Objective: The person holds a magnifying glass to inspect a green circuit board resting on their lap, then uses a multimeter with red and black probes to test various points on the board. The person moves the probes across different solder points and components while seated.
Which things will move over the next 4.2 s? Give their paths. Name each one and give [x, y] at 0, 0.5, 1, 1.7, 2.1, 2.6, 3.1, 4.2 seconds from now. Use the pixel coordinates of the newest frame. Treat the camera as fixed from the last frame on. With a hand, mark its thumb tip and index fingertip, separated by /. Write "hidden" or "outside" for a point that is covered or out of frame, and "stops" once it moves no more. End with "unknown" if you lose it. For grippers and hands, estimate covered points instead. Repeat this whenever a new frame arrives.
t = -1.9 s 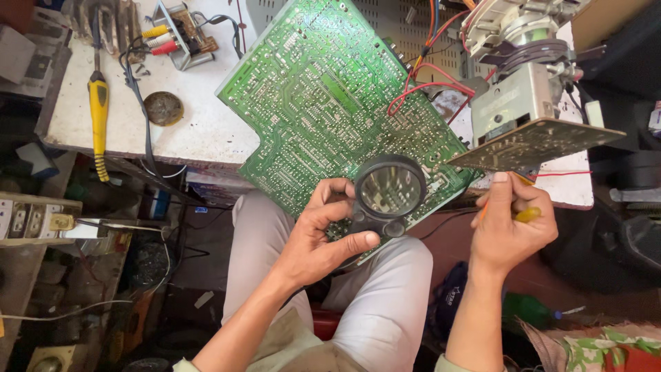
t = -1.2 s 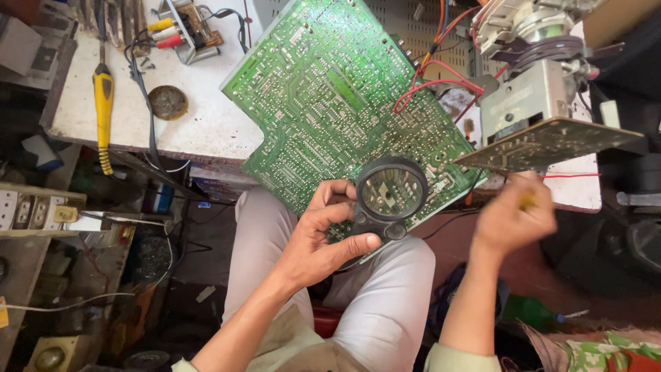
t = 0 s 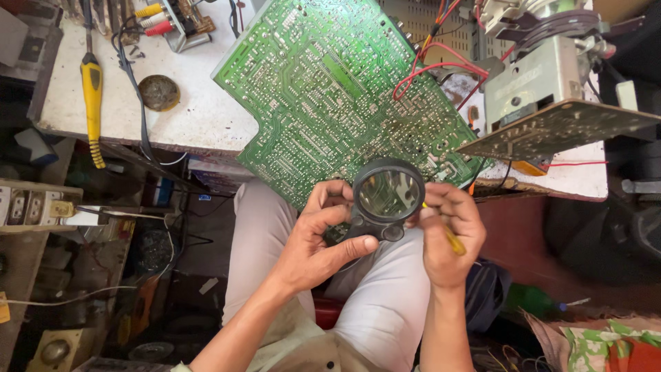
black magnifying glass: [383, 205] [375, 210] [379, 216] [381, 214] [380, 214] [340, 259] [274, 238] [233, 214]
small yellow screwdriver: [445, 229] [410, 222] [400, 232] [407, 228] [409, 227] [494, 263] [487, 233] [428, 233]
left hand: [374, 249]/[361, 229] [368, 253]/[365, 228] [371, 260]/[363, 238] [371, 259]/[358, 241] [371, 257]/[356, 238] [329, 290]/[325, 279] [274, 263]/[276, 256] [242, 235]/[239, 241]
right hand: [427, 214]/[430, 195] [396, 208]/[407, 208] [382, 211]/[395, 211] [387, 200]/[395, 189] [386, 201]/[397, 198] [525, 242]/[503, 234] [484, 227]/[485, 218] [416, 222]/[416, 231]

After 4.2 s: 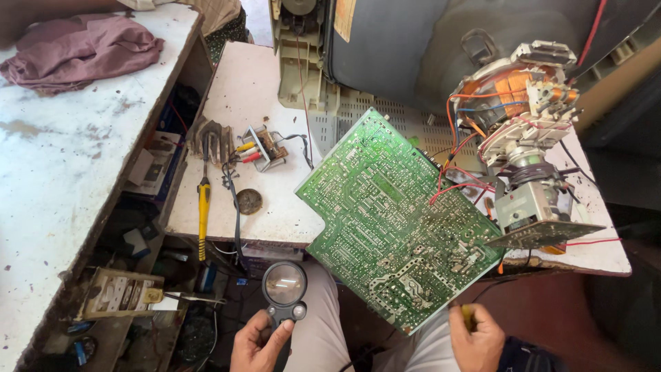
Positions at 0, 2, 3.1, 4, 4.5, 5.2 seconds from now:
black magnifying glass: [284, 299] [296, 300] [289, 312] [263, 330] [269, 317] [161, 230]
left hand: [291, 319]/[288, 326] [303, 323]/[295, 340] [297, 332]/[299, 340] [277, 343]/[278, 351] [281, 339]/[279, 341] [184, 261]/[169, 256]

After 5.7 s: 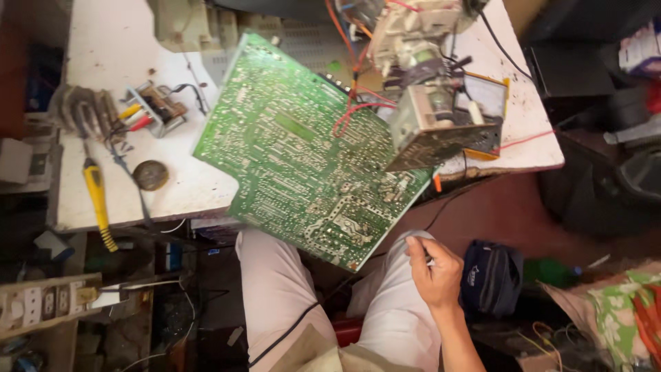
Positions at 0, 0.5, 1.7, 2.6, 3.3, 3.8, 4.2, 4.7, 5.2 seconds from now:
right hand: [411, 240]/[412, 240] [452, 190]/[454, 183] [487, 250]/[488, 246] [399, 222]/[399, 219] [391, 244]/[387, 240] [456, 196]/[460, 190] [407, 183]/[411, 182] [424, 210]/[433, 218] [449, 300]/[460, 303]

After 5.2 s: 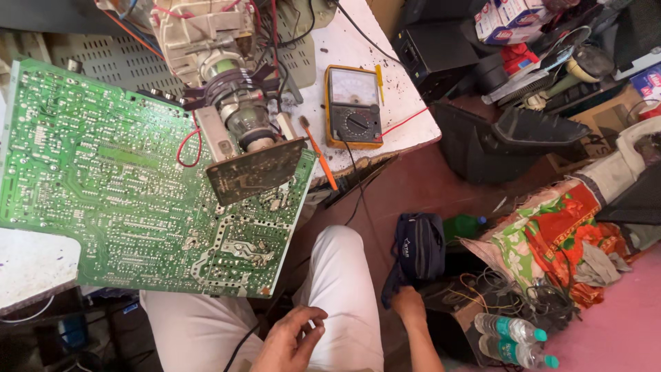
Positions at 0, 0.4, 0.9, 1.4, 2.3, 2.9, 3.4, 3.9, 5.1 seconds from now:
black multimeter probe: hidden [442, 252] [231, 305] [189, 265] [199, 249] [207, 240] [205, 240] [203, 237] [190, 247]
red multimeter probe: hidden hidden hidden hidden hidden [291, 228] [279, 227] [272, 217] [264, 220]
left hand: [322, 328]/[324, 316] [320, 331]/[321, 311] [246, 294]/[238, 277] [202, 253]/[194, 240] [218, 237]/[214, 224] [225, 227]/[221, 218] [224, 228]/[221, 218] [224, 225]/[222, 217] [214, 232]/[210, 223]
right hand: [386, 283]/[396, 283] [433, 243]/[440, 236] [406, 152]/[406, 144] [419, 187]/[422, 184] [509, 233]/[503, 237] [289, 230]/[289, 223] [271, 225]/[275, 220] [261, 213]/[267, 211] [253, 222]/[259, 219]

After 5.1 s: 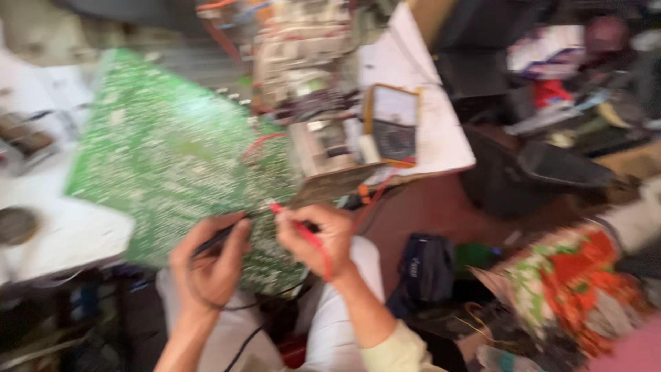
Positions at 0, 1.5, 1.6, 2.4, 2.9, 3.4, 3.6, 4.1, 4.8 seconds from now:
black multimeter probe: [219, 237] [205, 248] [204, 249] [207, 249] [211, 236] [234, 228] [236, 226] [231, 230] [215, 236]
red multimeter probe: [291, 221] [454, 151] [455, 150] [455, 149] [470, 188] [327, 235] [311, 221] [300, 218] [290, 225]
left hand: [243, 226]/[240, 217] [226, 232]/[220, 227] [226, 233]/[221, 229] [232, 233]/[228, 229] [237, 226]/[234, 218] [255, 220]/[253, 211] [256, 217]/[253, 211] [251, 223]/[250, 214] [241, 227]/[238, 217]
right hand: [280, 221]/[287, 219] [445, 147]/[444, 154] [446, 149]/[443, 155] [448, 148]/[446, 155] [480, 189]/[470, 183] [325, 239]/[328, 232] [302, 218]/[309, 216] [290, 214]/[298, 214] [278, 217]/[287, 217]

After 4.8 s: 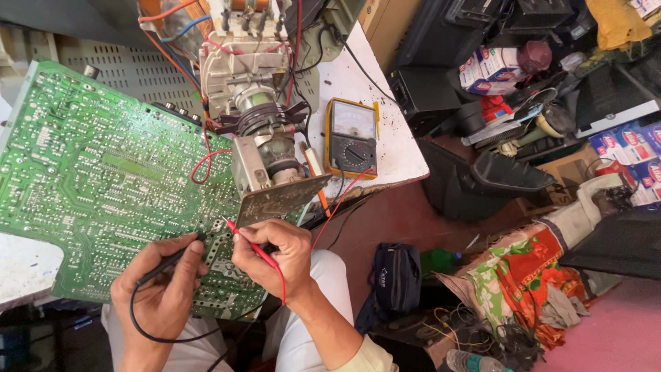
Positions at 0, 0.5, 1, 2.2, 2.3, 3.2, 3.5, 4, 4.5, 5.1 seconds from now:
black multimeter probe: [168, 261] [176, 259] [187, 256] [196, 237] [195, 236] [181, 243] stops
red multimeter probe: [251, 245] [256, 242] [263, 238] [269, 241] [268, 242] [255, 251] stops
left hand: [197, 249]/[194, 239] [201, 248]/[199, 239] [212, 244]/[210, 236] [218, 225]/[218, 217] [219, 225]/[219, 217] [210, 231]/[209, 222] stops
right hand: [238, 237]/[247, 237] [244, 239]/[251, 238] [253, 232]/[257, 232] [255, 233]/[265, 234] [254, 234]/[263, 235] [241, 246]/[250, 244] stops

